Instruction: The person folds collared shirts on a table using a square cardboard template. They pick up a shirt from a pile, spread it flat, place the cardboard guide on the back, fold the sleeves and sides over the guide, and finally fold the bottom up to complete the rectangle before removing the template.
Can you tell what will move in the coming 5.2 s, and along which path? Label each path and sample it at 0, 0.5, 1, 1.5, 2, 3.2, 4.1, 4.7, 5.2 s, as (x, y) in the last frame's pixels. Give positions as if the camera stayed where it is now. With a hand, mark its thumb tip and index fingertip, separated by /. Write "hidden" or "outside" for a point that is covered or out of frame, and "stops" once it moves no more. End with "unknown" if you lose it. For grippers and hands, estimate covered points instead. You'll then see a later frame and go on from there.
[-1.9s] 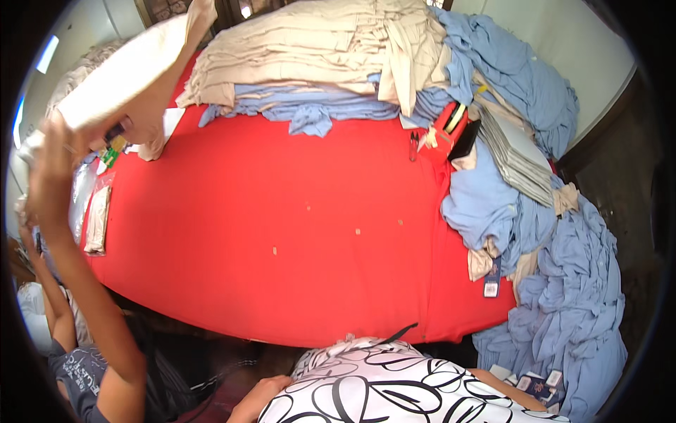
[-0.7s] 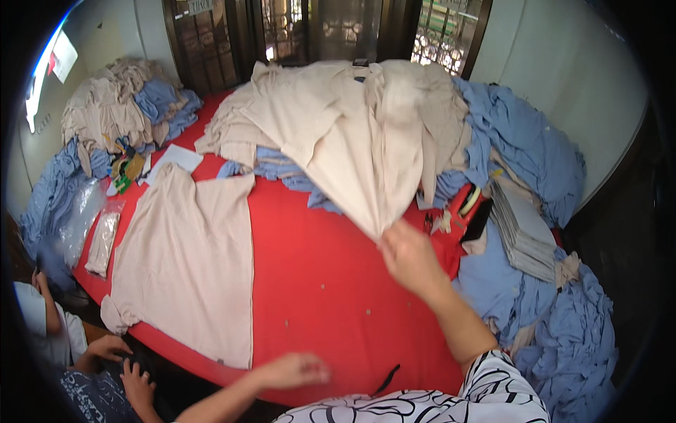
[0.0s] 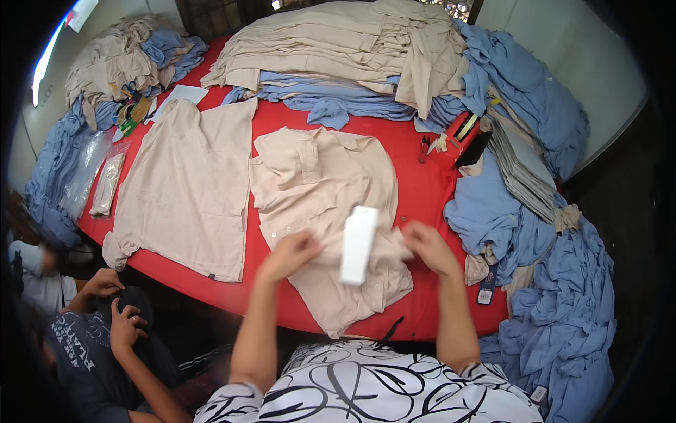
beige buttoned shirt: (327, 217) (332, 241) (348, 219) (344, 198) (354, 253) (345, 233) (345, 236) (343, 237) (347, 225)
left hand: (320, 253)/(314, 254) (313, 207)/(297, 187) (226, 137)/(221, 127) (294, 267)/(281, 260) (238, 303)/(234, 266) (221, 232)/(216, 214) (249, 302)/(238, 278) (278, 243)/(273, 220) (294, 180)/(289, 161)
right hand: (406, 249)/(406, 247) (353, 194)/(357, 187) (458, 165)/(462, 150) (424, 286)/(426, 275) (455, 314)/(456, 307) (440, 263)/(446, 246) (451, 327)/(458, 321) (429, 267)/(432, 250) (441, 180)/(440, 171)

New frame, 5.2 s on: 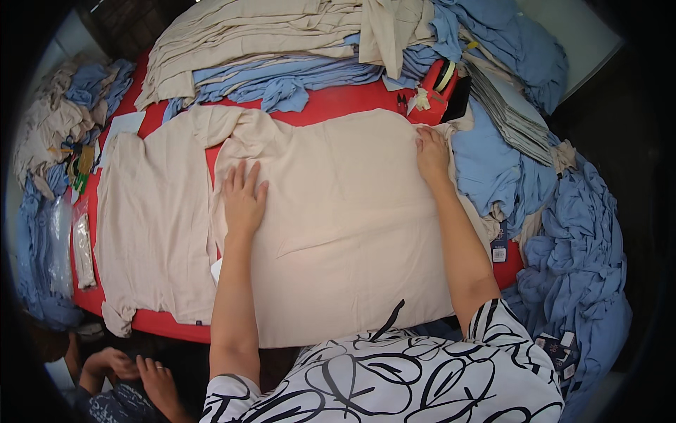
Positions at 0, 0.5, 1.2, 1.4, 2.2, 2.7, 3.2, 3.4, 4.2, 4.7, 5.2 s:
beige buttoned shirt: (338, 222) (343, 245) (343, 245) (343, 245) (343, 245) (343, 245) (339, 229) (305, 259) (354, 260) (353, 267) (340, 264)
square cardboard template: (511, 97) (514, 104) (288, 248) (279, 250) (287, 254) (289, 254) (330, 281) stops
left hand: (263, 187)/(251, 167) (283, 183)/(270, 162) (221, 272)/(204, 258) (217, 304)/(204, 290) (289, 277)/(261, 258) (280, 271)/(247, 254) (288, 270)/(248, 249) (289, 273)/(254, 251) (267, 263)/(240, 238) (258, 274)/(244, 246) (255, 273)/(246, 260)
right hand: (424, 140)/(421, 130) (495, 87)/(502, 86) (367, 204)/(353, 189) (307, 205)/(291, 198) (306, 205)/(291, 201) (305, 206)/(288, 203) (260, 155)/(258, 141) (234, 218)/(225, 202) (423, 162)/(416, 151) (437, 199)/(441, 180) (427, 218)/(440, 194)

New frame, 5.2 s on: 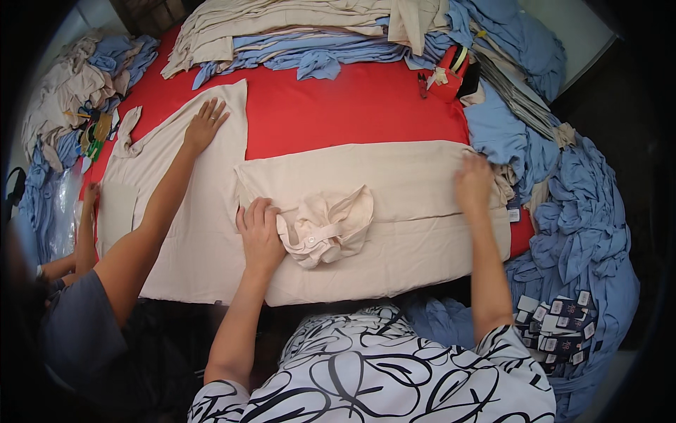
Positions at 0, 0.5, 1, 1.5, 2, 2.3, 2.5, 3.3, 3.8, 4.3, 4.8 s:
beige buttoned shirt: (370, 217) (363, 223) (369, 223) (365, 205) (382, 195) (375, 193) (368, 192) (353, 190) (355, 191) (356, 190) (361, 190)
left hand: (283, 225)/(276, 210) (285, 243)/(276, 214) (285, 238)/(273, 218) (282, 231)/(267, 216) (264, 196)/(257, 199) (261, 198)/(255, 198) (260, 199)/(253, 198) (264, 187)/(259, 195) (266, 180)/(257, 198) (255, 175)/(250, 195) (281, 186)/(273, 179)
right hand: (448, 180)/(459, 159) (393, 233)/(387, 205) (332, 309)/(322, 304) (417, 232)/(426, 219) (498, 184)/(499, 178) (463, 185)/(465, 172) (483, 174)/(484, 167) (380, 200)/(370, 203) (335, 186)/(331, 177) (334, 220)/(320, 190) (338, 216)/(320, 203)

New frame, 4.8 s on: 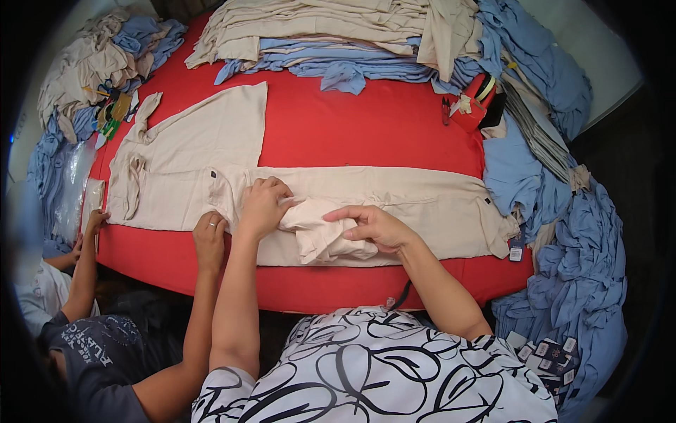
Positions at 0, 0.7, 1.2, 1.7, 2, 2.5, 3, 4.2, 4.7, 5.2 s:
beige buttoned shirt: (370, 215) (376, 217) (383, 216) (385, 213) (379, 210) (377, 213) (367, 216) (369, 216) (369, 215) (382, 217)
left hand: (292, 198)/(285, 189) (347, 227)/(339, 193) (410, 238)/(416, 212) (458, 236)/(466, 216) (455, 202)/(460, 201) (461, 245)/(463, 241) (433, 174)/(422, 167) (431, 175)/(428, 170) (440, 263)/(444, 248) (434, 261)/(434, 246)
right hand: (344, 237)/(328, 221) (435, 220)/(432, 208) (490, 234)/(507, 232) (488, 223)/(493, 212) (475, 216)/(480, 205) (472, 181)/(474, 170) (437, 258)/(447, 253) (443, 253)/(450, 252) (470, 225)/(473, 225) (510, 280)/(511, 271)

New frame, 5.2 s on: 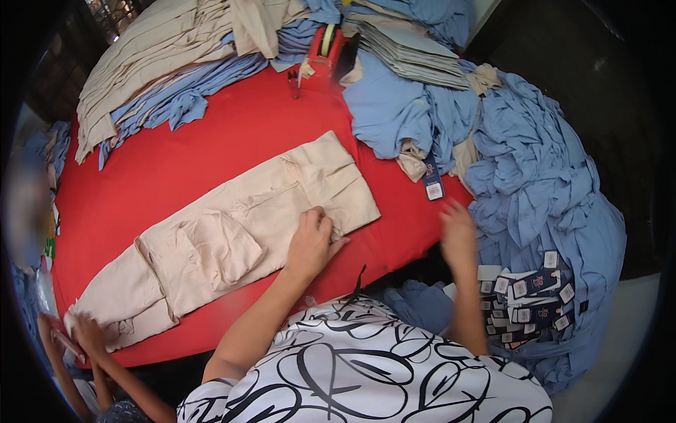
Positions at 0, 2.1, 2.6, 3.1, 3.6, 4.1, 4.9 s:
beige buttoned shirt: (264, 222) (256, 222) (259, 224) (211, 239) (210, 246) (215, 193) (186, 197)
left hand: (341, 240)/(330, 226) (338, 158)/(342, 150) (325, 153)/(320, 144) (189, 226)/(191, 217) (175, 265)/(169, 260) (199, 240)/(168, 229) (145, 176)/(150, 184)
right hand: (445, 220)/(443, 209) (348, 178)/(356, 174) (345, 181)/(350, 174) (278, 213)/(268, 204) (245, 211)/(232, 177) (201, 166)/(196, 138) (224, 171)/(223, 166)

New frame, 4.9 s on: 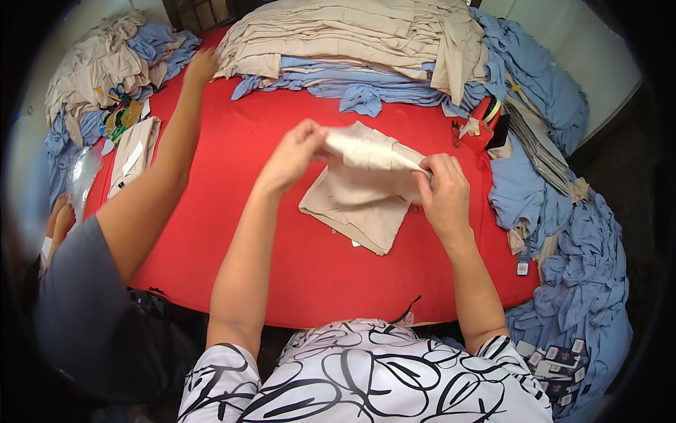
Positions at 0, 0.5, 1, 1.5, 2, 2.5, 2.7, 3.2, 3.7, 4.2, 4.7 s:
beige buttoned shirt: (364, 180) (368, 188) (373, 172) (354, 226) (355, 224) (356, 228) (357, 228) (356, 225) (360, 227) (361, 224) (361, 221)
left hand: (326, 137)/(324, 147) (314, 201)/(301, 196) (310, 162)/(311, 141) (308, 169)/(309, 167) (308, 170)/(314, 167) (317, 169)/(307, 165) (339, 164)/(325, 156) (383, 180)/(366, 162) (362, 170)/(341, 171) (352, 168)/(331, 168) (358, 168)/(340, 164)
right hand: (415, 180)/(418, 176) (376, 257)/(376, 242) (456, 186)/(440, 180) (388, 171)/(384, 166) (393, 170)/(388, 168) (396, 169)/(390, 166) (395, 168)/(391, 164) (366, 276)/(379, 274) (389, 264)/(390, 263) (428, 243)/(436, 237) (405, 242)/(420, 221)

